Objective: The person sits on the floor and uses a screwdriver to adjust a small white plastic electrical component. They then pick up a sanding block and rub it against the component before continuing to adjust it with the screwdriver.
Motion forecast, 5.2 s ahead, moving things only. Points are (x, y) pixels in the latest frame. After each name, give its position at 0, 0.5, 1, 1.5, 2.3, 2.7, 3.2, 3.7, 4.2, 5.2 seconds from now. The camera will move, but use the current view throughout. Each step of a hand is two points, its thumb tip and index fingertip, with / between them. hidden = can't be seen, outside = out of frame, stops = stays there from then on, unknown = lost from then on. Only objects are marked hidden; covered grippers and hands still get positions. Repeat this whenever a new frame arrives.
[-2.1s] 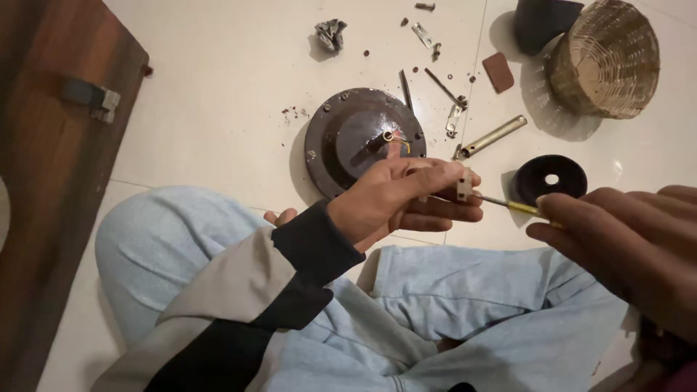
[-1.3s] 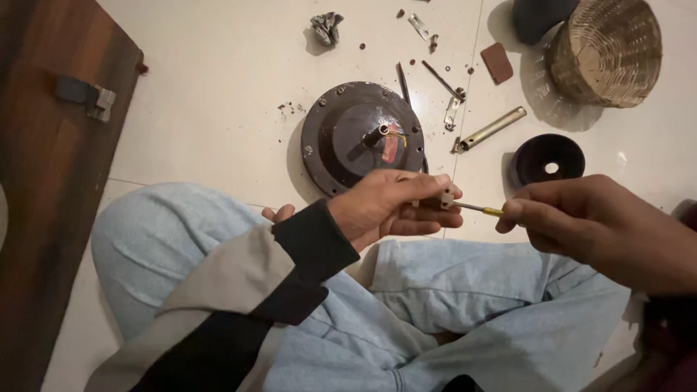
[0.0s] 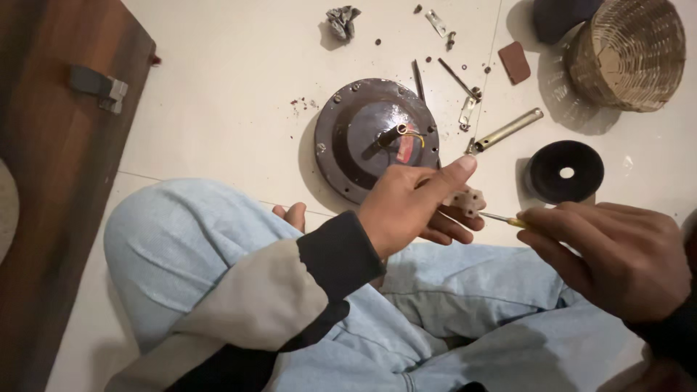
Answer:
small white plastic terminal connector: (465, 201) (470, 197) (466, 182) (467, 181) (459, 175) (459, 171) (461, 173) (468, 176) (471, 176) (464, 177)
yellow-handled screwdriver: (541, 228) (544, 217) (538, 218) (535, 213) (527, 207) (533, 208) (562, 197) (567, 197) (569, 195) (551, 210)
left hand: (463, 159)/(474, 205) (464, 155)/(483, 201) (455, 150)/(477, 183) (453, 150)/(477, 182) (445, 155)/(474, 171) (445, 150)/(476, 166) (448, 147)/(478, 168) (455, 150)/(486, 173) (457, 148)/(490, 173) (458, 179)/(466, 175)
right hand: (527, 241)/(533, 219) (528, 233)/(537, 208) (526, 228)/(535, 209) (519, 220)/(530, 208) (512, 222)/(521, 201) (511, 213)/(521, 196) (542, 209)/(560, 185) (549, 209)/(561, 184) (554, 206)/(565, 178) (530, 220)/(538, 199)

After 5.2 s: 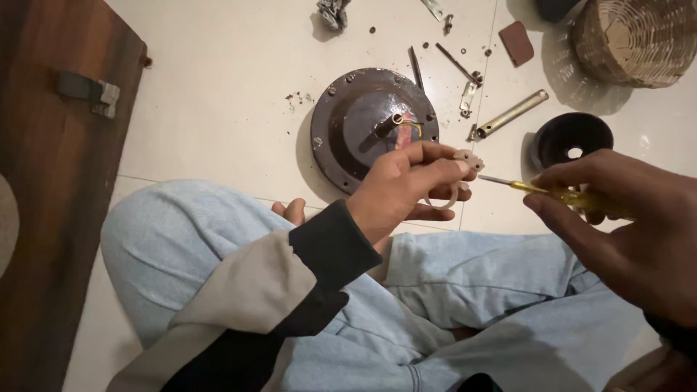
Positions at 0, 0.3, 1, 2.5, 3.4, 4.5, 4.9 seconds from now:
small white plastic terminal connector: (466, 166) (469, 169) (479, 179) (477, 211) (476, 204) (472, 203) (467, 200)
yellow-handled screwdriver: (558, 195) (555, 191) (570, 192) (563, 224) (562, 218) (559, 228) (549, 220)
left hand: (459, 167)/(468, 163) (460, 168)/(477, 158) (476, 183)/(498, 168) (471, 209)/(496, 203) (470, 204)/(494, 196) (464, 204)/(489, 190) (464, 202)/(484, 189)
right hand: (536, 207)/(544, 184) (533, 205)/(542, 181) (551, 205)/(559, 179) (560, 253)/(552, 214) (554, 246)/(543, 217) (539, 251)/(544, 222) (542, 257)/(517, 206)

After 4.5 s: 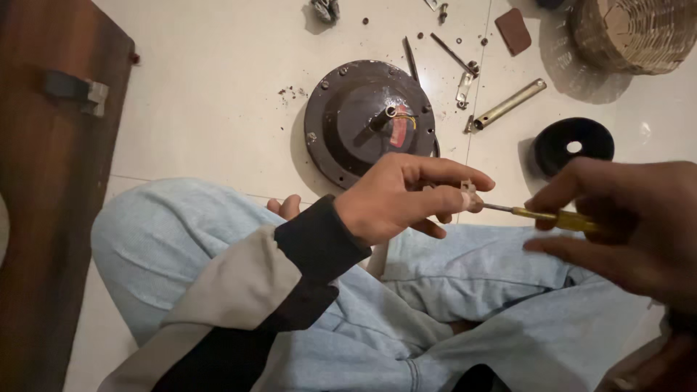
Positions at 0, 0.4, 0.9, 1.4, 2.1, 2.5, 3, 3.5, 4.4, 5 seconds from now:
small white plastic terminal connector: (469, 196) (464, 193) (468, 200) (468, 199) (472, 185) (473, 185) (465, 176) (456, 161) (456, 163) (452, 170)
yellow-handled screwdriver: (558, 219) (547, 211) (553, 220) (547, 222) (565, 208) (568, 202) (576, 197) (592, 160) (591, 154) (585, 166)
left hand: (461, 197)/(486, 183) (460, 195)/(481, 182) (461, 204)/(481, 190) (462, 203)/(485, 189) (465, 190)/(495, 175) (469, 188)/(497, 175) (457, 180)/(488, 165) (450, 168)/(478, 145) (451, 170)/(482, 142) (446, 178)/(476, 157)
right hand: (537, 242)/(542, 213) (540, 249)/(515, 198) (524, 244)/(523, 212) (532, 232)/(533, 220) (556, 226)/(553, 198) (558, 217)/(556, 188) (575, 220)/(579, 181) (625, 165)/(622, 131) (635, 162)/(629, 141) (611, 187)/(636, 155)

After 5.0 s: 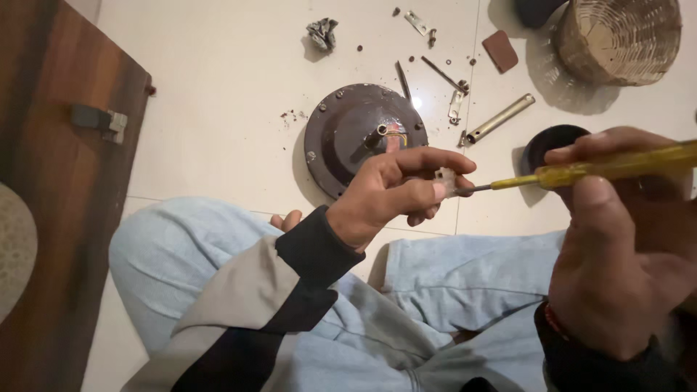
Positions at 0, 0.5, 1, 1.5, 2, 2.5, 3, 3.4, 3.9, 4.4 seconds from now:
small white plastic terminal connector: (444, 182) (440, 181) (439, 185) (434, 177) (433, 179) (428, 173) (432, 177) (431, 178) (434, 181) (433, 185)
yellow-handled screwdriver: (566, 174) (562, 161) (559, 167) (558, 165) (557, 163) (551, 161) (557, 160) (555, 159) (553, 159) (554, 167)
left hand: (439, 189)/(467, 169) (435, 187)/(461, 168) (436, 190)/(462, 171) (429, 186)/(455, 164) (428, 187)/(454, 165) (425, 182)/(450, 159) (430, 182)/(454, 163) (428, 185)/(452, 163) (431, 188)/(457, 168) (431, 191)/(453, 170)
right hand: (592, 192)/(613, 162) (615, 181)/(670, 121) (630, 168)/(664, 121) (627, 179)/(673, 124) (617, 162)/(664, 105) (620, 172)/(666, 103) (620, 166)/(659, 97) (616, 166)/(657, 80) (617, 156)/(647, 71) (588, 151)/(635, 110)

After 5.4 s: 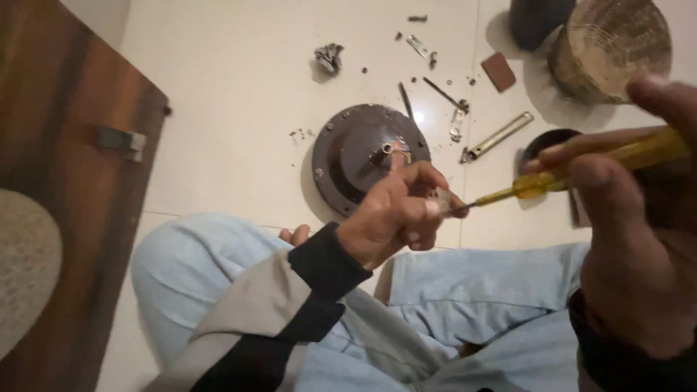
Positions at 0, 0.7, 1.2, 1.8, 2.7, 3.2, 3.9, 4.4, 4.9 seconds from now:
small white plastic terminal connector: (439, 201) (406, 200) (405, 196) (413, 206) (413, 211) (413, 206) (410, 198) (415, 204) (426, 207)
yellow-handled screwdriver: (555, 179) (492, 184) (494, 189) (512, 212) (524, 218) (511, 209) (482, 224) (490, 225) (504, 225)
left hand: (431, 209)/(440, 186) (397, 206)/(407, 184) (394, 203)/(403, 181) (407, 210)/(415, 188) (406, 218)/(420, 195) (403, 210)/(415, 190) (404, 204)/(415, 182) (412, 211)/(418, 193) (420, 214)/(430, 195)
right hand: (585, 159)/(634, 96) (498, 173)/(539, 109) (510, 186)/(556, 117) (517, 209)/(581, 157) (518, 218)/(582, 168) (511, 217)/(554, 177) (524, 236)/(472, 205) (470, 230)/(474, 230) (532, 243)/(495, 212)

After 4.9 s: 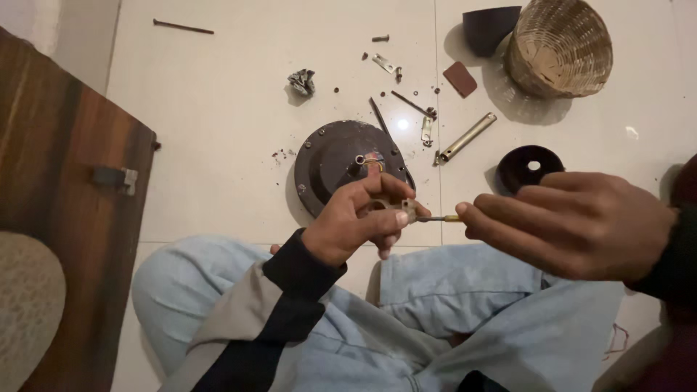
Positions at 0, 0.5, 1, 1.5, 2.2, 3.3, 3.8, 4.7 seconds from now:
small white plastic terminal connector: (405, 210) (397, 213) (403, 208) (404, 216) (395, 184) (392, 180) (397, 181) (399, 179)
yellow-handled screwdriver: (477, 219) (467, 231) (478, 218) (475, 228) (456, 195) (446, 193) stops
left hand: (400, 217)/(408, 198) (395, 219)/(401, 202) (399, 214)/(406, 198) (401, 219)/(407, 204) (385, 181)/(404, 166) (378, 182)/(390, 163) (384, 184)/(396, 164) (398, 193)/(399, 163)
right hand: (505, 233)/(467, 208) (444, 221)/(453, 243) (473, 240)/(468, 213) (467, 234)/(470, 237) (447, 195)/(449, 192) (439, 198)/(442, 189) stops

